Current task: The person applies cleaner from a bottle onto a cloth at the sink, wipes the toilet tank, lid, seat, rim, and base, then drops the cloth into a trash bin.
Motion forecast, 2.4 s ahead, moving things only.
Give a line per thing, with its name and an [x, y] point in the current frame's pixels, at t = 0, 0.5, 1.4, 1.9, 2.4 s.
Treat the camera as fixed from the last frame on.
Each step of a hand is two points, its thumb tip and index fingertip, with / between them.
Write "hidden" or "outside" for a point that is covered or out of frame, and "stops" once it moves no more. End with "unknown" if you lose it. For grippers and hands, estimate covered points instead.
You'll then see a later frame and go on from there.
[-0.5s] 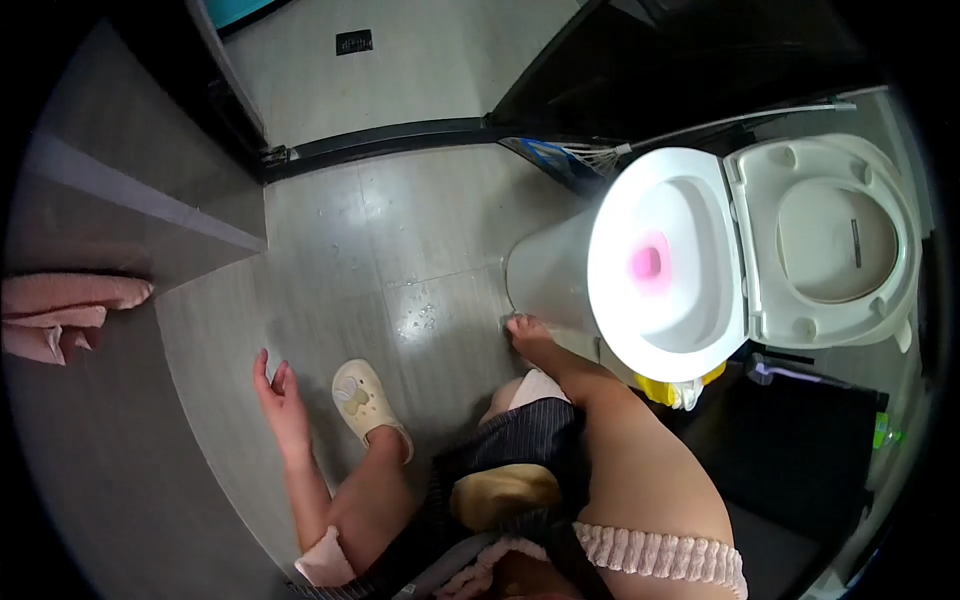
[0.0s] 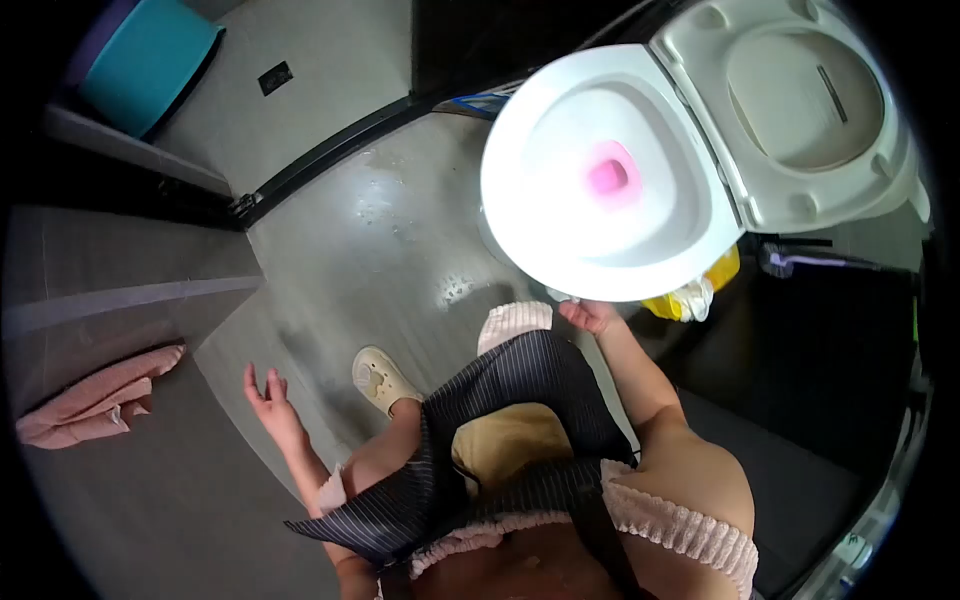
crumpled white cloth: [559, 295] [454, 247] [363, 210] [395, 265] [706, 285]
left hand: [268, 374]/[249, 365] [260, 355]/[236, 334] [258, 345]/[243, 328] [261, 346]/[243, 328] [253, 304]/[240, 283]
right hand: [571, 279]/[559, 282] [465, 235]/[457, 236] [364, 207]/[356, 204] [403, 264]/[379, 247] [706, 290]/[717, 289]

